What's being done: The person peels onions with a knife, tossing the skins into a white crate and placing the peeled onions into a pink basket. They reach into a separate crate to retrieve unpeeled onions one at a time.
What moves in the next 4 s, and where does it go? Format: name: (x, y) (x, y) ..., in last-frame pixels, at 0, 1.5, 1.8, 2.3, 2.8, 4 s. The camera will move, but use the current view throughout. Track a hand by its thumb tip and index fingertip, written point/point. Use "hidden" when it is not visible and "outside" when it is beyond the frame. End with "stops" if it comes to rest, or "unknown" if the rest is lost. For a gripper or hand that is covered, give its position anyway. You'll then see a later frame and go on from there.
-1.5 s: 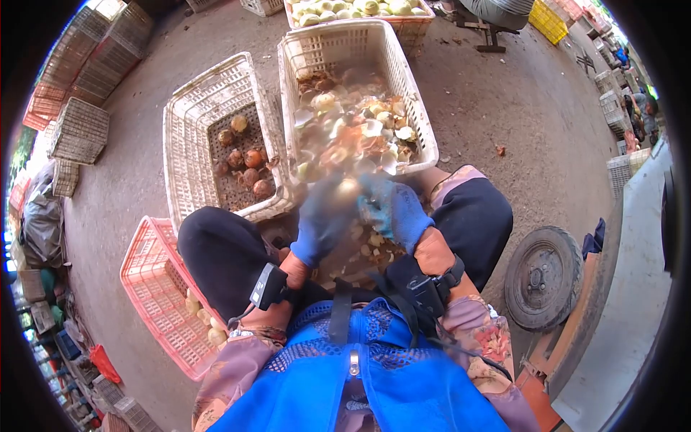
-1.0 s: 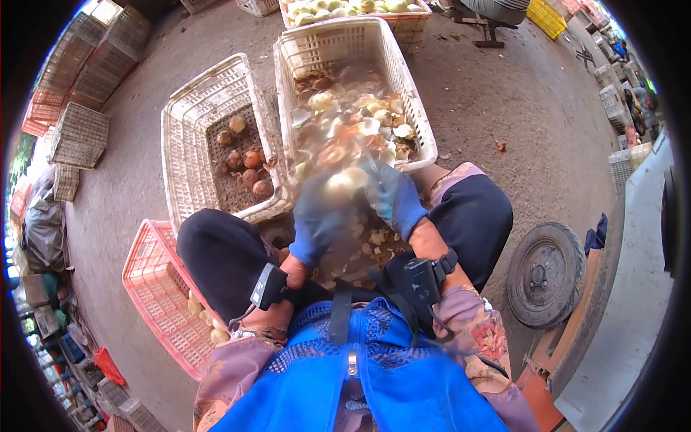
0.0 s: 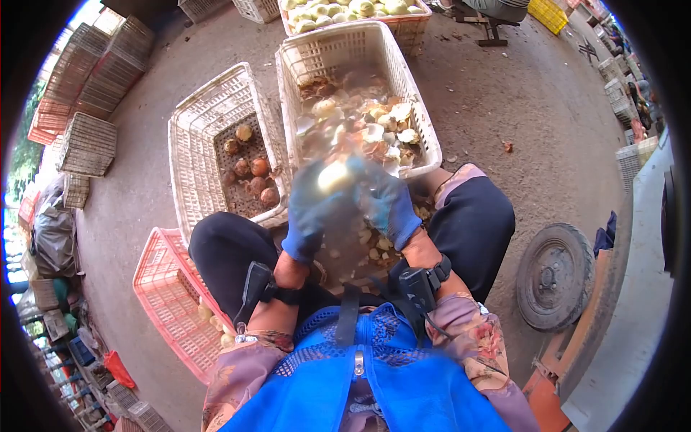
small knife: hidden (358, 164) (373, 152) (353, 158) hidden hidden
small pale onion: (334, 178) (328, 199) (329, 196) (329, 189) (325, 185) (330, 193)
left hand: (341, 194)/(330, 169) (331, 215)/(327, 186) (331, 207)/(327, 182) (333, 204)/(329, 175) (326, 205)/(328, 188) (341, 213)/(338, 176)
right hand: (355, 185)/(352, 169) (353, 197)/(352, 199) (354, 193)/(354, 183) (350, 186)/(342, 169) (344, 203)/(343, 175) (344, 191)/(340, 183)

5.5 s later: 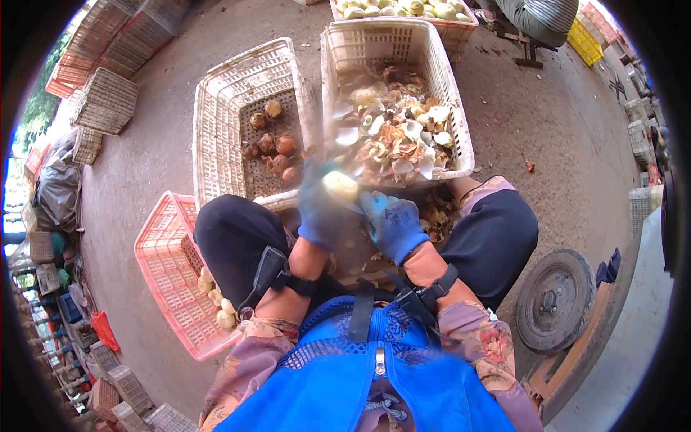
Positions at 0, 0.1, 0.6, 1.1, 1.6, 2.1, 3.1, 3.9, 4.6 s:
small knife: (354, 206) (351, 205) (354, 197) hidden hidden hidden (415, 151) (383, 164) (427, 172)
small pale onion: (339, 186) (339, 185) (342, 180) (353, 176) (359, 182) (354, 178) (364, 182) (349, 191) (172, 293)
left hand: (349, 181)/(336, 166) (349, 180)/(336, 166) (339, 167)/(334, 162) (342, 161)/(343, 162) (364, 170)/(361, 158) (344, 164)/(341, 160) (373, 182)/(368, 168) (367, 198)/(360, 171) (174, 288)/(181, 278)
right hand: (367, 220)/(365, 202) (367, 219)/(365, 199) (367, 212)/(367, 201) (372, 201)/(371, 192) (373, 189)/(374, 186) (369, 203)/(369, 193) (391, 174)/(389, 163) (377, 197)/(373, 186) (432, 195)/(434, 169)

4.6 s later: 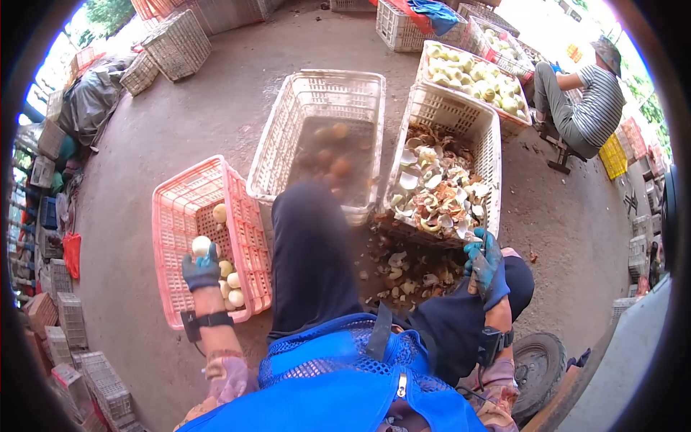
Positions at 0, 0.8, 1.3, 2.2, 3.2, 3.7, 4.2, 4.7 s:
small knife: (471, 229) (467, 216) (464, 209) (472, 202) (417, 236) (415, 235) (430, 230) (450, 229)
small pale onion: (202, 247) hidden hidden (217, 258) stops
large round onion: hidden hidden (348, 168) (474, 209) (435, 213) (431, 223) (449, 220) (452, 220)
left hand: (187, 247)/(197, 241) (338, 193)/(345, 182) (340, 185)/(343, 173) (430, 225)/(434, 182) (408, 215)/(415, 208) (413, 225)/(411, 229) (418, 209)/(427, 218) (436, 233)/(434, 227)
right hand: (470, 247)/(475, 229) (461, 236)/(465, 226) (459, 230)/(465, 216) (439, 228)/(451, 200) (420, 258)/(425, 257) (421, 260)/(426, 250) (436, 245)/(437, 235) (455, 244)/(454, 238)

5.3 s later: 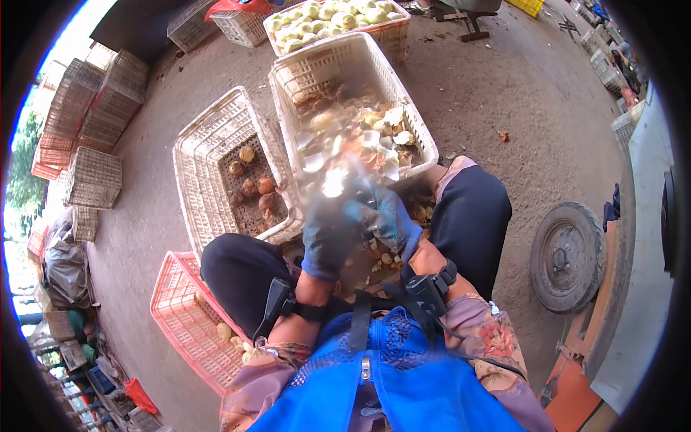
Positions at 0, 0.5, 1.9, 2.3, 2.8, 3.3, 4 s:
small knife: (357, 171) (348, 195) (323, 219) (329, 218) hidden hidden hidden
large round onion: (335, 186) (314, 200) (310, 209) (315, 210) (326, 209) (327, 201) (331, 189)
left hand: (346, 205)/(340, 192) (300, 197)/(321, 188) (280, 200)/(304, 193) (329, 203)/(326, 202) (324, 202)/(325, 204) (305, 192)/(321, 193) (324, 186)/(328, 183)
right hand: (347, 205)/(346, 175) (359, 206)/(355, 192) (347, 229)/(345, 221) (345, 232)/(345, 224) (349, 222)/(350, 215) (347, 225)/(346, 217) (354, 196)/(355, 188)

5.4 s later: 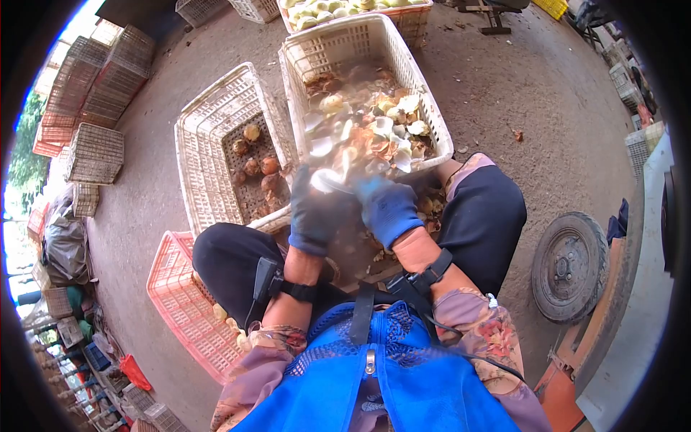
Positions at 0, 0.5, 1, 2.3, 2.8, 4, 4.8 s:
small knife: (341, 187) (363, 167) (383, 148) (357, 174) hidden (371, 185) (379, 155)
large round onion: (327, 180) (331, 174) (348, 174) (331, 183) (345, 200) (340, 190) (345, 190)
left hand: (316, 176)/(332, 173) (331, 175)/(335, 165) (351, 193)/(349, 177) (347, 200)/(323, 163) (355, 212)/(335, 181) (355, 207)/(330, 178) (356, 215)/(329, 173)
right hand: (366, 196)/(362, 184) (372, 172)/(371, 167) (364, 176)/(360, 173) (363, 193)/(350, 177) (373, 185)/(375, 188) (379, 191)/(379, 188) (369, 189)/(362, 179)

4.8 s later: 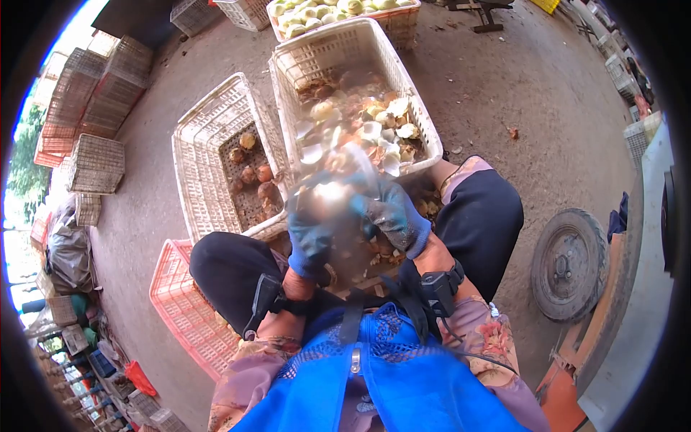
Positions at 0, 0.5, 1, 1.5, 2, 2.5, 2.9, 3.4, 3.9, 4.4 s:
small knife: (362, 162) (410, 147) (373, 167) (382, 157) (325, 202) (319, 219) (331, 209) (342, 183) (354, 157) hidden
large round onion: (329, 198) (323, 199) (335, 187) (337, 185) (298, 210) (306, 216) (316, 216) (322, 220) (299, 211) (322, 203)
left hand: (341, 221)/(314, 182) (338, 213)/(329, 186) (338, 219)/(317, 160) (341, 212)/(324, 159) (314, 228)/(285, 198) (317, 239)/(292, 203) (320, 236)/(301, 204) (332, 236)/(313, 208) (305, 230)/(293, 195) (338, 221)/(318, 188)
right hand: (353, 196)/(346, 187) (385, 167)/(384, 165) (370, 197)/(352, 179) (362, 197)/(348, 175) (342, 217)/(337, 191) (346, 233)/(327, 212) (348, 224)/(338, 208) (335, 211)/(338, 212) (355, 182)/(352, 175) (354, 179)/(354, 175)

